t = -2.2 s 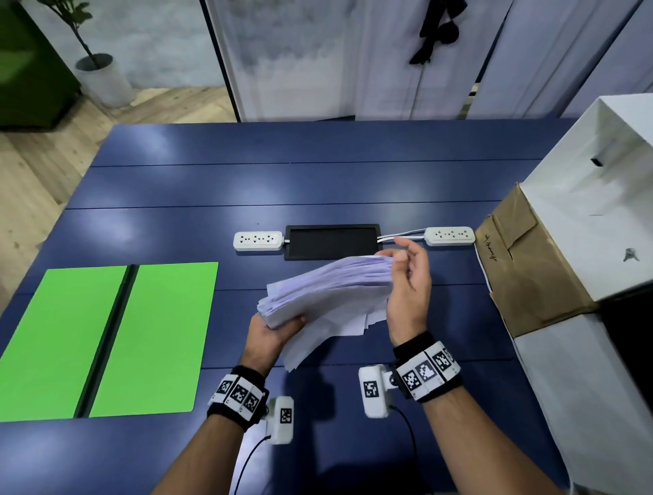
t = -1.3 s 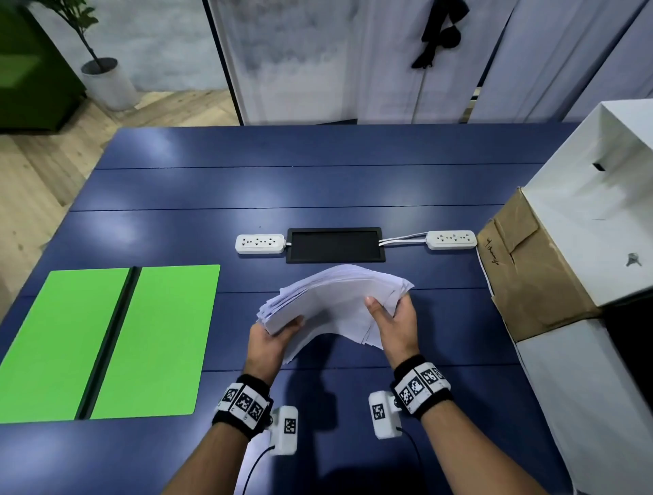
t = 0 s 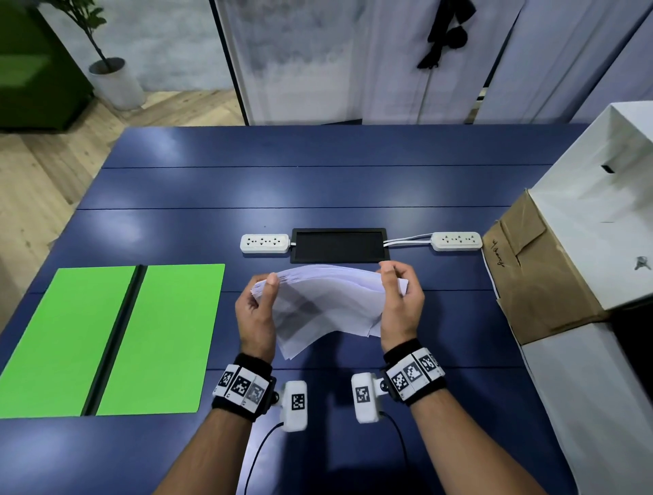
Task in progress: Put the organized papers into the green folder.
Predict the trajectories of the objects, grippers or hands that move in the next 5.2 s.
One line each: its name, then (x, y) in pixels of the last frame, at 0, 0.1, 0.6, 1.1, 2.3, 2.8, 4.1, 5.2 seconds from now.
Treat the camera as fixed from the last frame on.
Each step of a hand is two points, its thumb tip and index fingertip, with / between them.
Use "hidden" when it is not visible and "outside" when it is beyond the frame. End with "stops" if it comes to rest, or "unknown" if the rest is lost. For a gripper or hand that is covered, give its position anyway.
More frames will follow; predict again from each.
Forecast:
stack of white papers: (330, 303) (329, 305) (327, 293) (333, 301) (334, 300) (341, 300) (338, 282) (345, 313)
left hand: (272, 276)/(278, 291) (273, 278)/(277, 286) (292, 286)/(284, 282) (295, 295)/(291, 286) (300, 291)/(293, 286) (306, 285)/(304, 269) (289, 309)/(288, 301) (296, 332)/(293, 318)
right hand: (388, 267)/(382, 268) (387, 268)/(382, 269) (376, 282)/(382, 253) (380, 278)/(380, 269) (379, 274)/(382, 269) (369, 276)/(371, 275) (403, 290)/(408, 278) (395, 329)/(400, 309)

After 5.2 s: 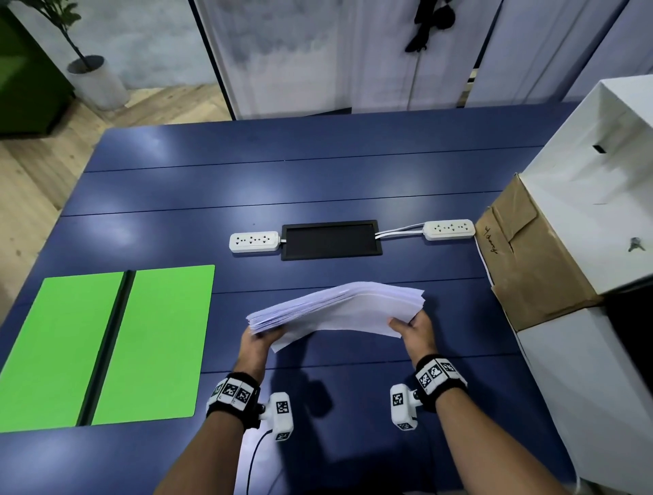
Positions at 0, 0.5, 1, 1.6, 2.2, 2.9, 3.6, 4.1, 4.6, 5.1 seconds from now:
left hand: (287, 332)/(284, 317) (281, 342)/(276, 332) (285, 346)/(278, 335) (284, 330)/(272, 321) (268, 315)/(268, 314) (269, 311)/(270, 310) (262, 305)/(266, 313) (285, 320)/(271, 310) (288, 344)/(277, 333) (277, 333)/(270, 321)
right hand: (389, 323)/(393, 302) (385, 333)/(389, 311) (385, 327)/(388, 310) (382, 310)/(395, 297) (396, 284)/(393, 290) (396, 287)/(394, 293) (400, 285)/(394, 297) (392, 303)/(392, 296) (381, 327)/(386, 308) (385, 323)/(393, 309)

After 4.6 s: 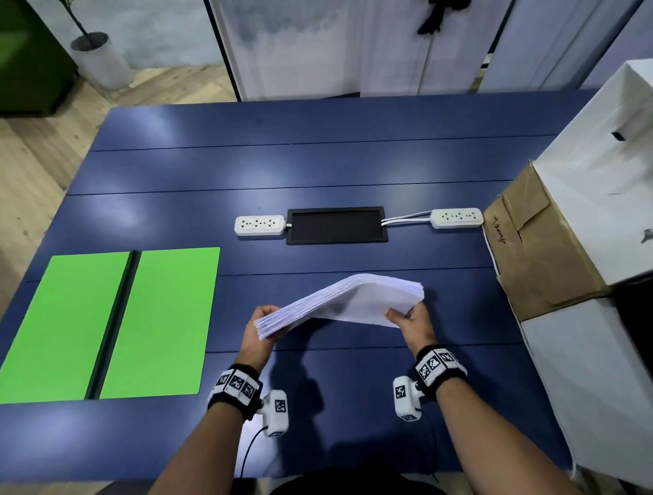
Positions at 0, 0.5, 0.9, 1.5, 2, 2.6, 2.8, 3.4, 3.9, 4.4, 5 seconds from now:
stack of white papers: (341, 301) (337, 299) (338, 305) (340, 298) (339, 301) (339, 303) (344, 289) (339, 283) stops
left hand: (293, 326)/(282, 316) (282, 315)/(275, 303) (283, 323)/(279, 316) (291, 327)/(284, 324) (281, 321)/(270, 305) (337, 285)/(345, 282) (327, 275)/(317, 274) (314, 303)/(310, 286) (294, 257)/(297, 276) (287, 259)/(297, 275) (316, 284)/(299, 270)
right hand: (385, 312)/(391, 294) (390, 308)/(399, 294) (388, 307)/(393, 299) (388, 312)/(392, 303) (385, 311)/(386, 307) (386, 311)/(390, 299) (393, 302)/(423, 283) (362, 289)/(376, 273) (382, 268)/(385, 259) (382, 256)/(411, 227) (369, 263)/(399, 231)

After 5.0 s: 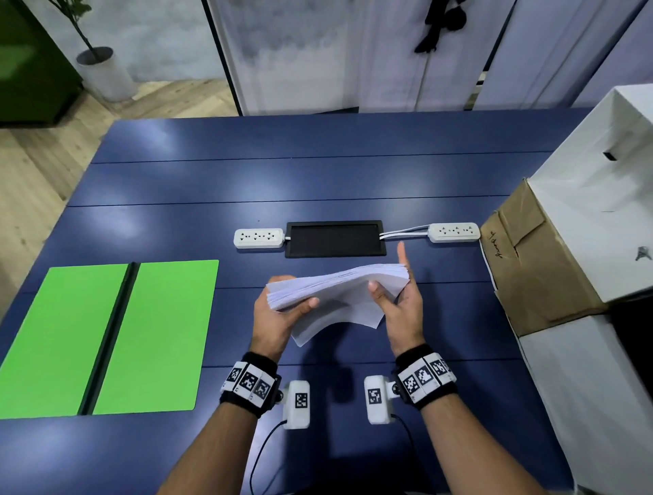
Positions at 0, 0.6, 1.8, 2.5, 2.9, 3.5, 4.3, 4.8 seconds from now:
stack of white papers: (338, 297) (338, 295) (333, 305) (332, 304) (334, 305) (326, 326) (307, 362) (356, 367)
green folder with black spine: (110, 337) (110, 337) (110, 337) (110, 337) (110, 337) (110, 337) (110, 337) (149, 349)
left hand: (315, 300)/(298, 285) (316, 306)/(305, 292) (309, 325)/(307, 311) (311, 325)/(309, 317) (314, 325)/(308, 316) (307, 346)/(304, 326) (230, 348)/(231, 355) (221, 392)/(219, 364)
right hand: (367, 279)/(396, 247) (368, 284)/(401, 244) (363, 314)/(373, 296) (364, 317)/(366, 300) (364, 319)/(368, 304) (359, 331)/(358, 314) (335, 360)/(334, 345) (380, 367)/(384, 351)

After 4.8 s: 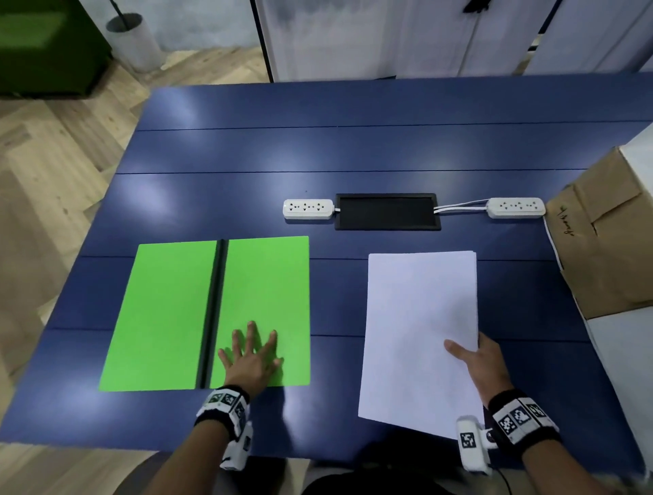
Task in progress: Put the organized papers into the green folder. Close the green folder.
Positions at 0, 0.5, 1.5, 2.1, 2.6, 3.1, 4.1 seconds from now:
stack of white papers: (420, 341) (450, 355) (395, 330) (401, 334) (401, 334) hidden hidden
green folder with black spine: (213, 313) (315, 330) (362, 336) (356, 335) (368, 334) (432, 337) (301, 310)
left hand: (279, 359)/(274, 332) (302, 357)/(305, 322) (349, 386)/(334, 341) (285, 386)/(246, 374) (284, 371)/(270, 369) (415, 370)/(412, 359) (266, 335)/(243, 332)
right hand: (446, 342)/(449, 326) (476, 359)/(477, 344) (421, 329)/(421, 320) (449, 353)/(456, 333) (456, 351)/(460, 335) (463, 351)/(461, 341) (429, 349)/(431, 326)

